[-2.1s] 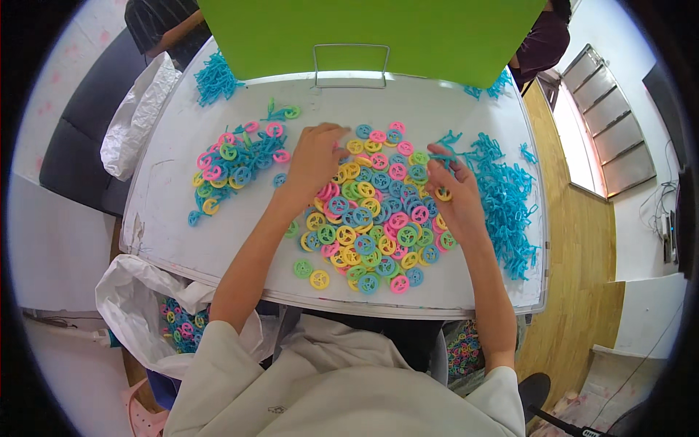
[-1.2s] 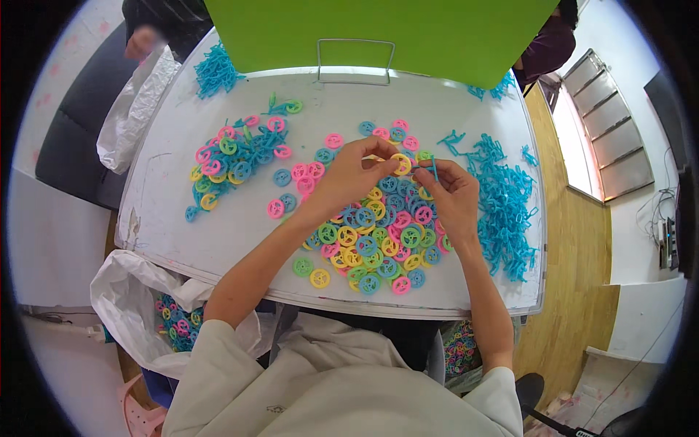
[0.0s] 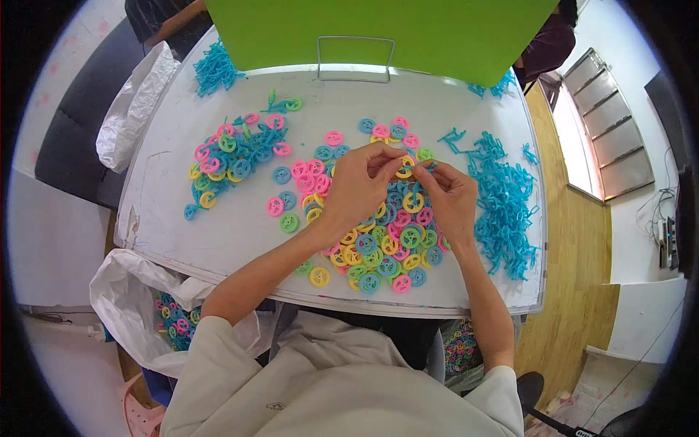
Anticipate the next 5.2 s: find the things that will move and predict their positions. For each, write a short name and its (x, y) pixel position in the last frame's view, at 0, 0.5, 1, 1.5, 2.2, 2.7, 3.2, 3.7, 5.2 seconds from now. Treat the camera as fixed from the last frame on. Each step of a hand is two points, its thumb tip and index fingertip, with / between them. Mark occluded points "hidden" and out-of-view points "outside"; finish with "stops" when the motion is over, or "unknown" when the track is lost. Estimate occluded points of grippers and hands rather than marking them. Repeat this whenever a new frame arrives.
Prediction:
yellow plastic wheel: (404, 167) (405, 162) (263, 102) hidden hidden hidden hidden hidden hidden
blue plastic wheel: (341, 152) (341, 152) (341, 152) (341, 152) (365, 153) (394, 167) (396, 168) (406, 161) (425, 179)
blue forked plastic stick: (452, 135) (452, 135) (452, 135) (448, 147) (447, 152) (424, 171) (422, 174) (429, 158) (427, 156)
left hand: (398, 164)/(403, 155) (398, 159)/(401, 153) (258, 98)/(263, 92) (325, 141)/(329, 128) (365, 146)/(365, 142) (395, 158)/(392, 157) (393, 157)/(391, 160) (398, 155)/(403, 150) (405, 171)/(412, 157)
right hand: (417, 172)/(415, 167) (415, 171)/(417, 163) (468, 160)/(466, 149) (454, 158)/(455, 141) (443, 157)/(444, 151) (415, 179)/(412, 163) (412, 181)/(409, 169) (416, 168)/(422, 148) (442, 157)/(432, 146)

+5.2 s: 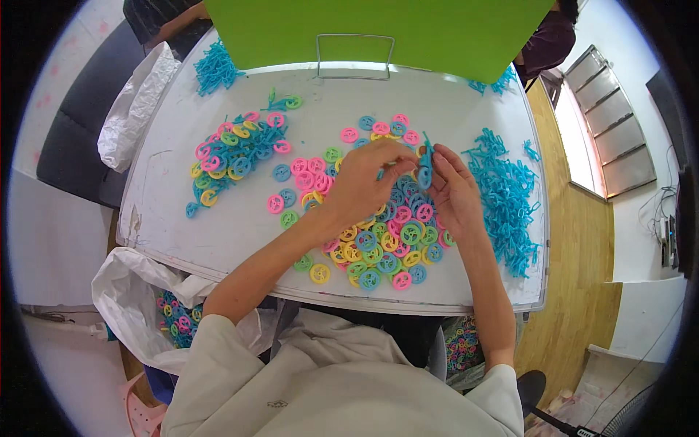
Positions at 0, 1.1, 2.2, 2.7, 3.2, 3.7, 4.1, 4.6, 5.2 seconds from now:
blue plastic wheel: (425, 176) (401, 163) (401, 161) (399, 161) (390, 152) hidden hidden hidden hidden
blue forked plastic stick: (427, 153) (425, 164) (423, 161) (422, 169) (399, 168) hidden hidden hidden hidden
green plastic wheel: (333, 155) (333, 155) (333, 155) (333, 155) (333, 155) (333, 155) (344, 147) (357, 138) (400, 153)
blue forked plastic stick: hidden hidden hidden hidden hidden hidden hidden (467, 167) (451, 155)
left hand: (405, 168)/(412, 154) (403, 160)/(402, 157) (394, 158)/(403, 151) (394, 156)/(399, 150) (379, 139)/(388, 134) (221, 111)/(227, 93) (338, 156)/(333, 147) (362, 140)/(356, 131) (404, 148)/(401, 149)
right hand: (441, 154)/(432, 142) (415, 169)/(414, 160) (414, 168)/(412, 164) (412, 170)/(415, 166) (414, 174)/(408, 165) (471, 180)/(479, 159) (479, 160)/(485, 153) (467, 176)/(473, 159) (445, 161)/(447, 152)

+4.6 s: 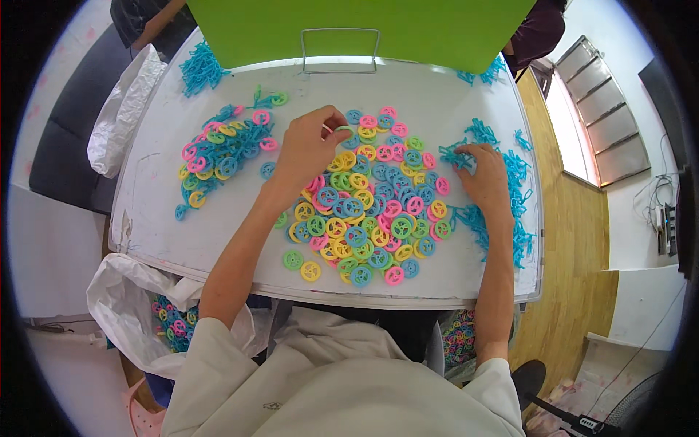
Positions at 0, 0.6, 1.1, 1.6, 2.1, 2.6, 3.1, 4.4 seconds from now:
green plastic wheel: (343, 132) (386, 146) (388, 152) (389, 155) (385, 158) (390, 152) (393, 153) hidden
blue forked plastic stick: (457, 158) (439, 146) (422, 156) (420, 157) (411, 159) (410, 156) (415, 157) hidden
left hand: (349, 134)/(342, 125) (390, 141)/(388, 142) (391, 146)/(391, 147) (391, 151)/(389, 152) (379, 156)/(377, 155) (385, 152)/(385, 143) (387, 151)/(390, 143) (347, 182)/(342, 171)
right hand: (457, 167)/(463, 150) (433, 152)/(436, 144) (413, 158)/(415, 139) (408, 160)/(408, 157) (401, 164)/(399, 155) (403, 165)/(402, 150) (407, 156)/(402, 155) (412, 155)/(414, 143)

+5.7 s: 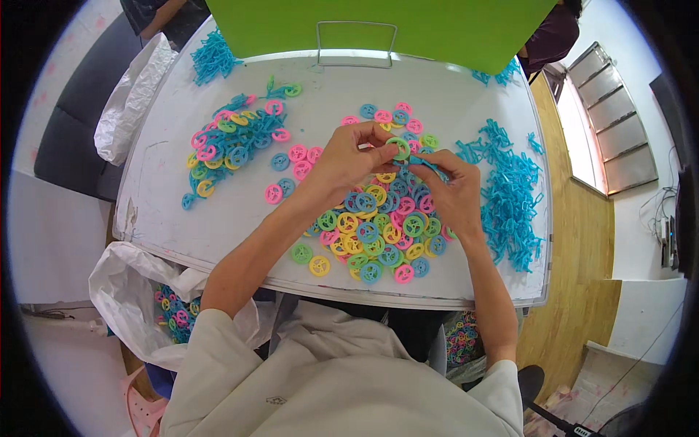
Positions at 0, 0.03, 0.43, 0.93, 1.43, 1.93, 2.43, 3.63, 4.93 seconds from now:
green plastic wheel: (398, 149) (397, 149) (394, 150) (393, 153) (401, 148) (409, 145) (414, 145) hidden hidden
blue forked plastic stick: (428, 166) (429, 168) (421, 175) (420, 178) (430, 160) (430, 156) (433, 159) hidden hidden
blue forked plastic stick: hidden hidden hidden hidden hidden hidden hidden (461, 149) (432, 159)
pile of assembled wheel toys: (232, 139) (232, 139) (232, 139) (232, 139) (232, 139) (232, 139) (232, 139) (209, 158) (203, 162)
left hand: (398, 149)/(396, 147) (398, 149)/(395, 148) (393, 149)/(389, 148) (392, 152)/(389, 150) (398, 144)/(400, 142) (402, 141)/(408, 131) (402, 150)/(406, 138) (257, 130)/(256, 110) (404, 140)/(398, 146)
right hand: (416, 174)/(415, 158) (416, 174)/(414, 158) (415, 176)/(411, 160) (415, 175)/(410, 160) (417, 162)/(414, 149) (416, 164)/(424, 143) (419, 166)/(429, 150) (456, 156)/(463, 140) (418, 167)/(417, 150)

